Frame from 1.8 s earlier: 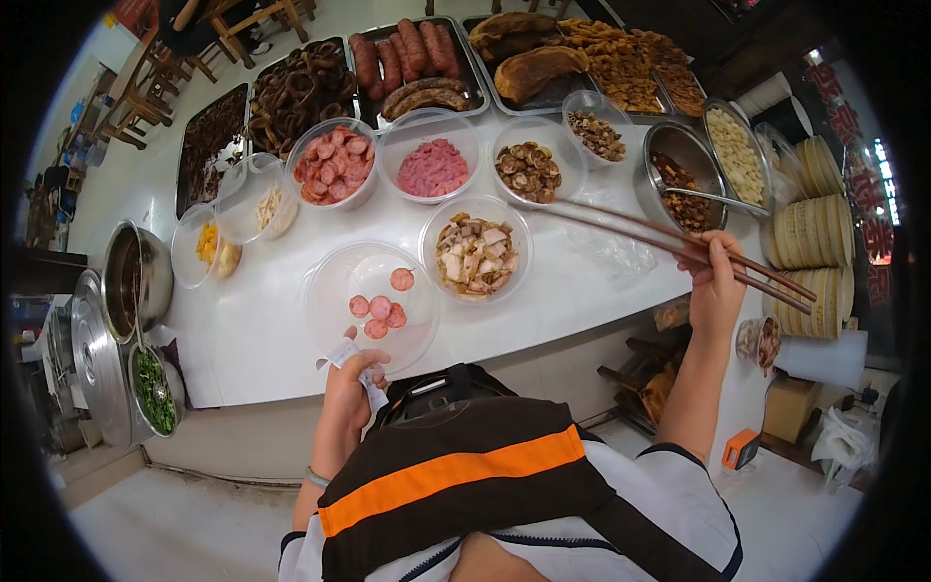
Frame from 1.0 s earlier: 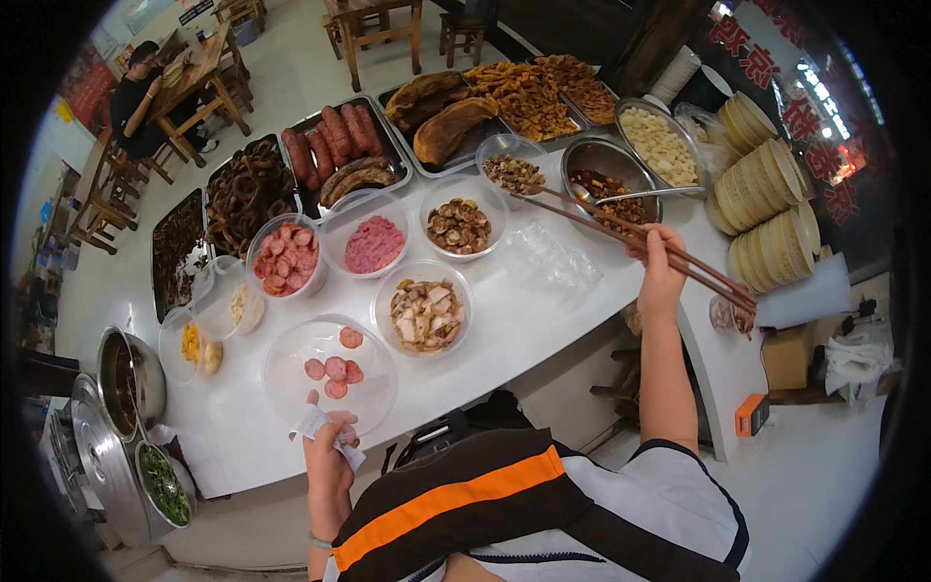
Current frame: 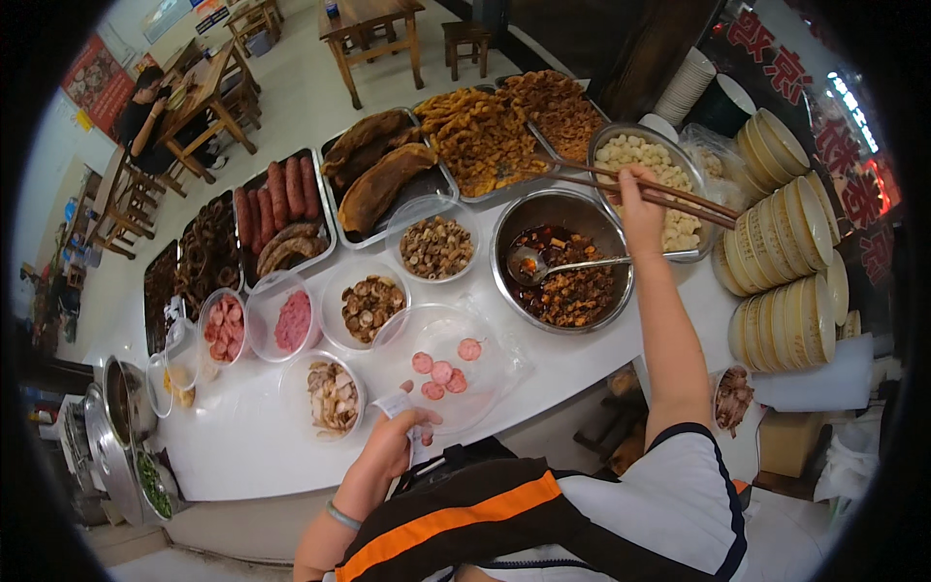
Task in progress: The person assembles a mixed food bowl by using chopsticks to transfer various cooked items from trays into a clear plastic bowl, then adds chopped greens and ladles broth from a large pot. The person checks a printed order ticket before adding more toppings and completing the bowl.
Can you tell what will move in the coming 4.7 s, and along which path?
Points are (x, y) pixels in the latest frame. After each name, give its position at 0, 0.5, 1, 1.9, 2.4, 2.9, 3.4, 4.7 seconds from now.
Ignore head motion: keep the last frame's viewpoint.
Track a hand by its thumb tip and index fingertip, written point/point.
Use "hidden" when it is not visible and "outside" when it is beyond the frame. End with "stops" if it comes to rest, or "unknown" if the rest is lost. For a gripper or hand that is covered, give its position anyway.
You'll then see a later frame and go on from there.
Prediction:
clear plastic bowl: (439, 370) (404, 334) (451, 199) (493, 177) (489, 157) (492, 129) (496, 140) (500, 148)
pair of long wooden chopsticks: (637, 188) (662, 173) (617, 84) (600, 83) (614, 94) (641, 107) (654, 93) (637, 103)
white paper order ticket: (399, 410) (373, 383) (426, 257) (461, 215) (460, 197) (481, 183) (478, 190) (485, 203)
clump of fried meat slices: hidden hidden hidden hidden (582, 85) (534, 79) (507, 150) (513, 159)
left hand: (421, 415)/(408, 385) (390, 389)/(383, 350) (449, 252)/(429, 229) (486, 211)/(462, 202) (484, 192)/(464, 185) (489, 157)/(496, 163) (489, 170)/(492, 174) (492, 179)/(491, 182)
right hand: (626, 173)/(620, 174) (639, 152)/(636, 153) (606, 77)/(601, 76) (593, 78)/(590, 77) (604, 84)/(602, 84) (650, 104)/(643, 99) (656, 81)/(650, 83) (633, 94)/(629, 97)

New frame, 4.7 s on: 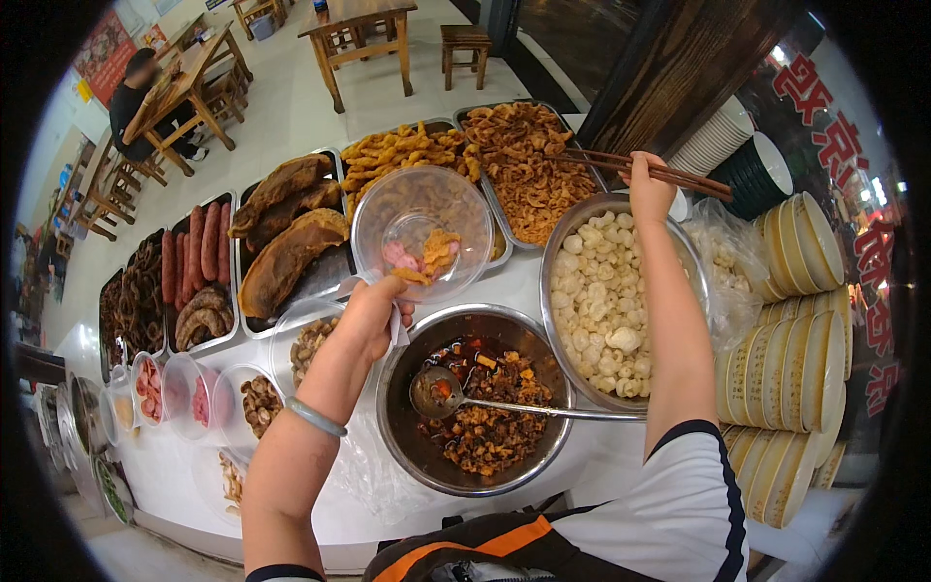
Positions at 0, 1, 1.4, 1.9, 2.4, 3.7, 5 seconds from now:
pair of long wooden chopsticks: (640, 167) (638, 168) (662, 167) (677, 165) (655, 165) (654, 175) (676, 176)
clump of fried meat slices: hidden hidden hidden hidden hidden (543, 166) (519, 121)
left hand: (401, 280)/(403, 281) (409, 277)/(412, 282) (417, 270)/(417, 274) (413, 275)/(411, 278) stops
right hand: (637, 154)/(631, 155) (634, 151)/(626, 155) (703, 163)/(688, 159) (680, 146)/(672, 146) (654, 148)/(646, 152) (662, 161)/(654, 163) (721, 179)/(706, 173)

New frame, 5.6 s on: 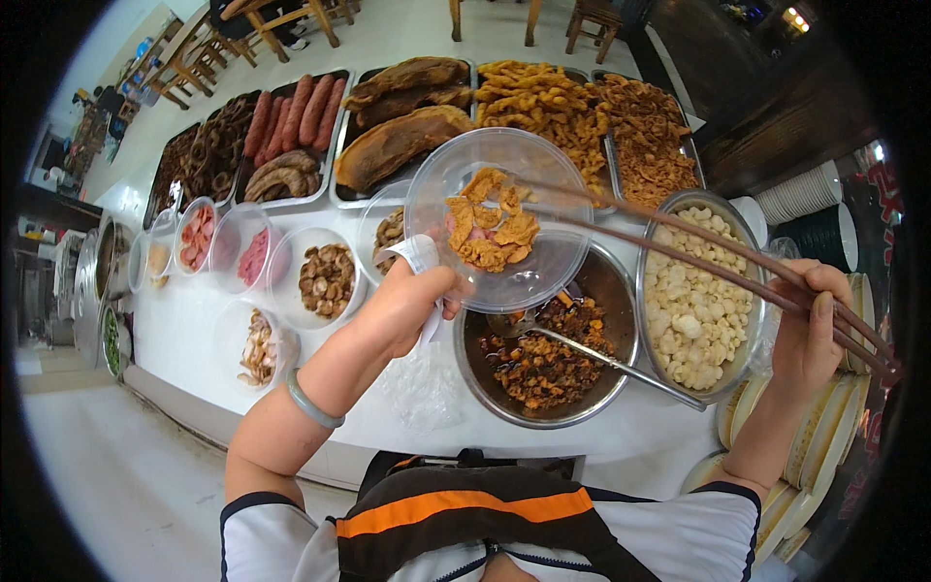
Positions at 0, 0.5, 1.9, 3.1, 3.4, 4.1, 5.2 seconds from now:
clear plastic bowl: (499, 220) (410, 281) (327, 324) (344, 153) (382, 135) (398, 113) (406, 123)
pair of long wooden chopsticks: (720, 258) (631, 364) (657, 156) (666, 190) (654, 174) (700, 160) (673, 210)
white paper order ticket: (422, 269) (346, 331) (284, 381) (308, 252) (339, 229) (364, 193) (377, 199)
clump of fried meat slices: (495, 201) (400, 261) hidden hidden hidden hidden hidden
left hand: (456, 275)/(447, 232) (365, 345)/(359, 296) (299, 397)/(299, 348) (316, 220)/(324, 197) (355, 189)/(357, 186) (376, 150)/(374, 155) (387, 157)/(385, 163)
right hand: (825, 305)/(808, 275) (699, 378)/(676, 353) (635, 134)/(630, 134) (659, 171)/(652, 172) (660, 157)/(652, 158) (746, 160)/(729, 148) (682, 193)/(674, 189)

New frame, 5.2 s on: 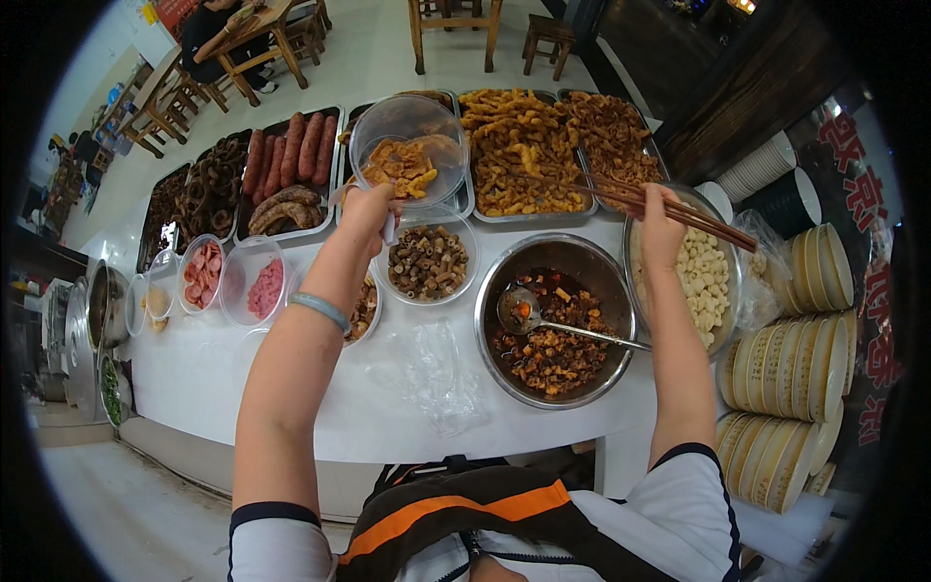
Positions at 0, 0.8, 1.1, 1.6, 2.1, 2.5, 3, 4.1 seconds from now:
clear plastic bowl: (409, 151) (415, 146) (414, 152) (416, 151) (420, 152) (425, 153) (417, 155) (430, 156)
pair of long wooden chopsticks: (646, 201) (617, 194) (626, 196) (628, 190) (626, 186) (622, 192) (677, 204) (687, 172)
white paper order ticket: (387, 223) (395, 217) (394, 227) (392, 227) (393, 225) (378, 200) stops
left hand: (394, 184)/(392, 189) (399, 183)/(400, 187) (397, 190)/(397, 196) (397, 191)/(397, 198) (400, 192)/(399, 199) (403, 195)/(403, 194) (395, 200)/(395, 197) (405, 201)/(403, 196)
right hand: (652, 185)/(644, 183) (619, 175)/(612, 176) (625, 179)/(617, 182) (625, 174)/(618, 175) (628, 170)/(622, 172) (619, 177)/(615, 180) (683, 188)/(675, 186) (746, 189)/(731, 178)

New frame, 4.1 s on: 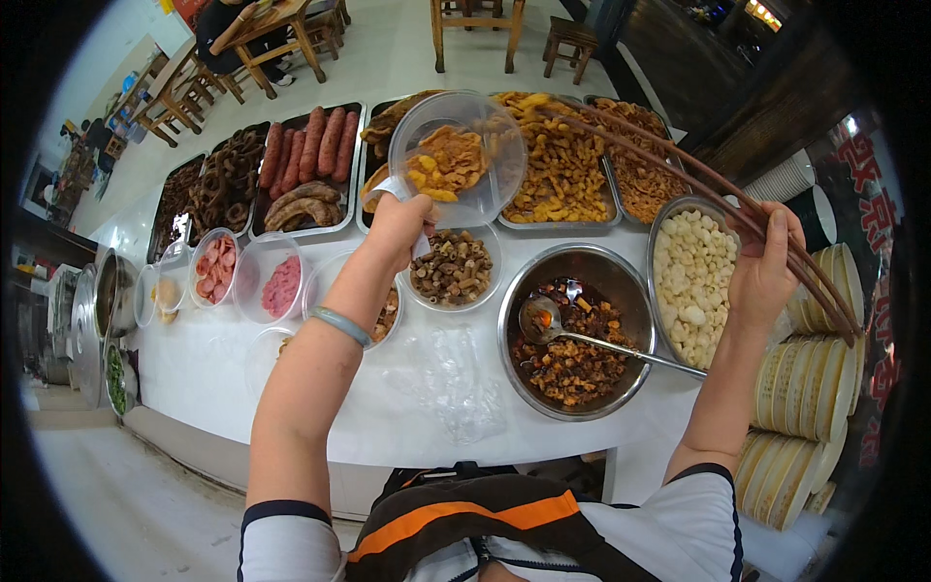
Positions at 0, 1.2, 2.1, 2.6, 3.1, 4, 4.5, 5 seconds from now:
clear plastic bowl: (458, 159) (428, 149) (456, 152) (467, 158) (467, 160) (467, 157) (469, 158) (473, 162)
pair of long wooden chopsticks: (720, 192) (723, 219) (685, 188) (660, 188) (633, 160) (714, 181) (677, 204) (668, 212)
white paper order ticket: (402, 201) (377, 193) (430, 223) (437, 229) (436, 228) (442, 226) stops
left hand: (431, 204)/(429, 198) (412, 195)/(409, 184) (438, 186)/(437, 187) (447, 191)/(445, 192) stops
right hand: (775, 214)/(761, 201) (724, 201)/(715, 197) (729, 198)/(715, 191) (632, 179)/(628, 179) (611, 160)/(607, 164) (690, 158)/(680, 160) (665, 185)/(659, 188) (659, 195)/(655, 200)

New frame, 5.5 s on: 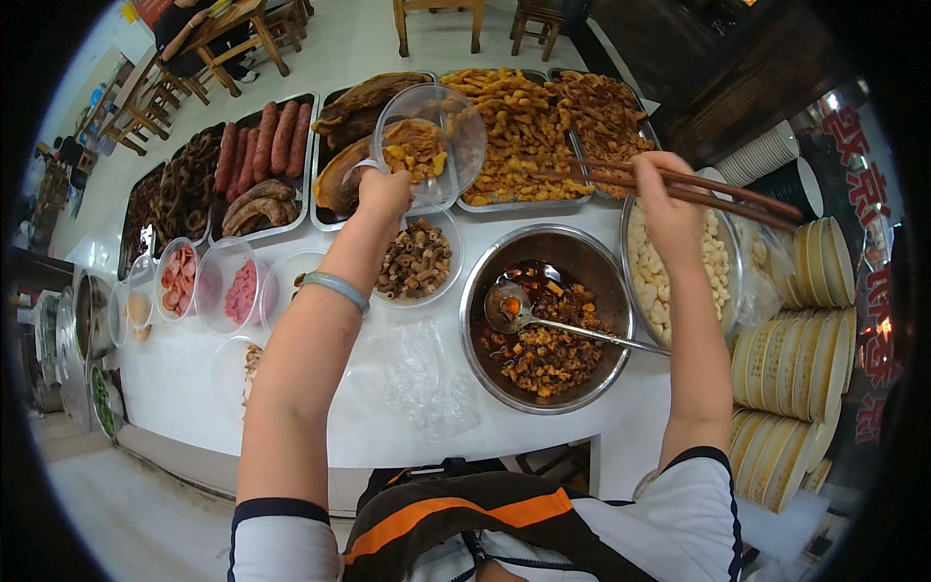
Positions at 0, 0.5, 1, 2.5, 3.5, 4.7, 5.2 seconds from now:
clear plastic bowl: (429, 145) (423, 142) (412, 143) (401, 142) (277, 312) (193, 468) (201, 447)
pair of long wooden chopsticks: (655, 180) (666, 175) (673, 167) (599, 184) (458, 320) (134, 461) (159, 474)
white paper order ticket: (400, 217) (395, 216) (388, 218) (381, 222) (246, 383) (217, 505) (214, 485)
left hand: (406, 174)/(402, 174) (403, 173)/(401, 174) (395, 176)/(386, 170) (383, 180)/(381, 182) (261, 387)/(245, 339) (208, 503)/(212, 485) (210, 486)/(213, 460)
right hand: (640, 160)/(634, 160) (649, 159)/(645, 162) (675, 151)/(661, 148) (577, 169)/(575, 170) (544, 291)/(520, 286) (130, 459)/(132, 458) (156, 470)/(156, 468)

